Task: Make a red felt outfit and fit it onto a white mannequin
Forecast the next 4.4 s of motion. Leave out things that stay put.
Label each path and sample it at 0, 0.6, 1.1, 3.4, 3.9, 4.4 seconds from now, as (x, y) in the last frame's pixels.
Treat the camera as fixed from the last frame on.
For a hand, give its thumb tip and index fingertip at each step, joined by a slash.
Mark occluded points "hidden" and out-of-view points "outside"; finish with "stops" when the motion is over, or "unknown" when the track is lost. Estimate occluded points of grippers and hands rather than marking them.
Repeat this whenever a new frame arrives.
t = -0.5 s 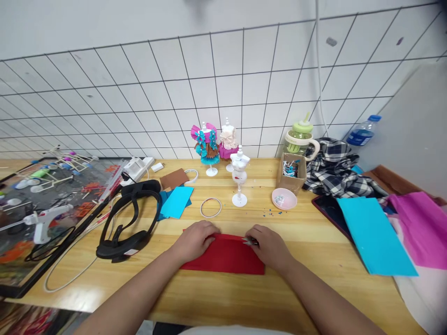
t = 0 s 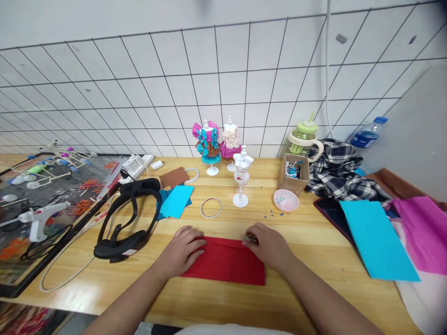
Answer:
red felt sheet: (225, 261) (221, 274) (223, 259) (216, 235) (205, 217) (218, 221)
black thread snips: (251, 239) (258, 300) (261, 227) (238, 234) (230, 250) (232, 256)
left hand: (202, 249)/(208, 246) (206, 260)/(228, 232) (221, 255)/(225, 252) (205, 253)/(223, 227) (206, 220)/(209, 207) (219, 226)/(233, 220)
right hand: (249, 241)/(250, 238) (252, 272)/(248, 279) (262, 230)/(260, 217) (225, 233)/(228, 223) (230, 236)/(225, 243) (229, 240)/(223, 249)

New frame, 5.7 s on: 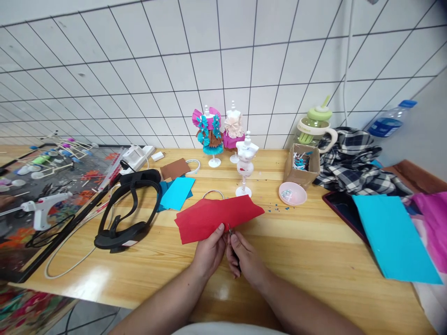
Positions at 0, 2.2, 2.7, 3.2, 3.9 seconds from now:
red felt sheet: (218, 216) hidden (210, 223) (213, 222) (217, 220)

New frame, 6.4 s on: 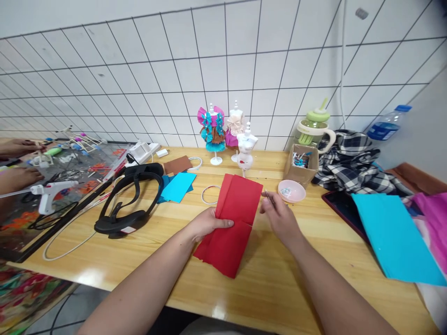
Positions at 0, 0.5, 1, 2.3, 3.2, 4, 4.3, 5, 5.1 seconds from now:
black thread snips: (266, 195) (249, 225) (250, 226) (247, 227) (242, 225) stops
right hand: (262, 200)/(261, 197) (255, 217)/(256, 234) (252, 215)/(256, 236) (249, 219)/(257, 241) (244, 222)/(252, 239) (242, 224)/(243, 237) (244, 221)/(251, 239) (239, 223)/(241, 238) (239, 222)/(242, 239)

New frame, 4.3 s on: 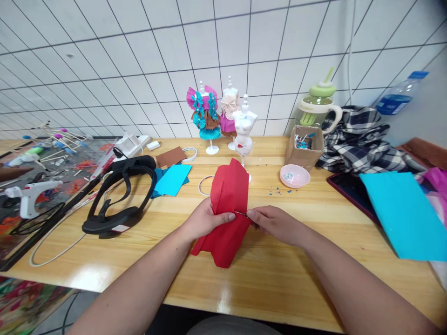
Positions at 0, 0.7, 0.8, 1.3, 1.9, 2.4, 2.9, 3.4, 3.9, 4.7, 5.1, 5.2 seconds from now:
red felt sheet: (226, 211) (226, 214) (226, 214) (227, 214) (228, 213) (228, 212) (228, 219) (229, 217) (229, 219) (229, 228) stops
right hand: (245, 211)/(254, 228) (240, 213)/(243, 229) (240, 212)/(244, 230) (241, 213)/(242, 227) (245, 209)/(258, 230) (243, 210)/(248, 227) (241, 214)/(245, 229) (242, 210)/(240, 226) (245, 211)/(247, 227) (240, 212)/(237, 226) (240, 210)/(240, 224) (240, 210)/(241, 224)

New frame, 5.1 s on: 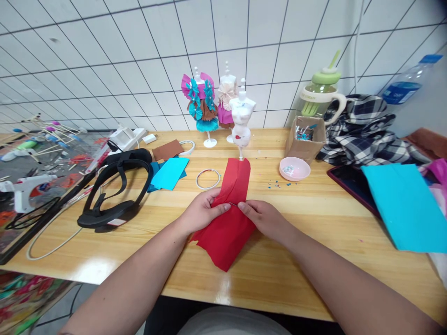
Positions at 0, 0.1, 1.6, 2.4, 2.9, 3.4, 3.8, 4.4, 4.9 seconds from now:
red felt sheet: (227, 220) (226, 220) (227, 225) (231, 219) (230, 225) (230, 226) (231, 233) stops
right hand: (237, 203)/(238, 218) (237, 203)/(239, 218) (236, 206)/(237, 219) (238, 201)/(239, 214) (244, 197)/(239, 215) (243, 198)/(240, 214) (240, 200)/(239, 217) stops

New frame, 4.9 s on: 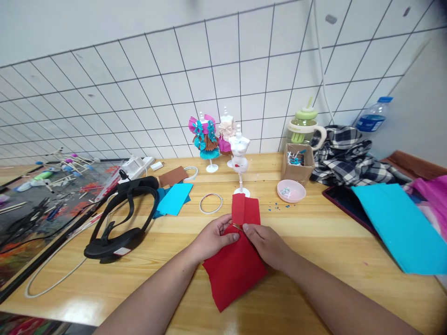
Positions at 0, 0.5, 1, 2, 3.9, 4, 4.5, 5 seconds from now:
red felt sheet: (236, 261) (232, 268) (192, 218) (178, 202) stops
red felt piece: hidden hidden (239, 217) (240, 222) (256, 237) (256, 238) (247, 243) (251, 242)
black thread snips: (239, 227) (238, 228) (254, 217) (254, 231) (279, 195) (276, 197) (273, 198) (282, 194)
left hand: (243, 236)/(246, 218) (245, 242)/(249, 225) (188, 195)/(185, 184) (237, 229)/(239, 212) (219, 247)/(223, 239) (219, 238)/(226, 234) (227, 251)/(234, 244) (227, 239)/(242, 243)
right hand: (243, 223)/(243, 243) (239, 226)/(244, 244) (260, 223)/(249, 215) (240, 233)/(238, 226) (274, 209)/(268, 208) (272, 210)/(265, 209) (265, 204)/(264, 204) (269, 202)/(271, 198)

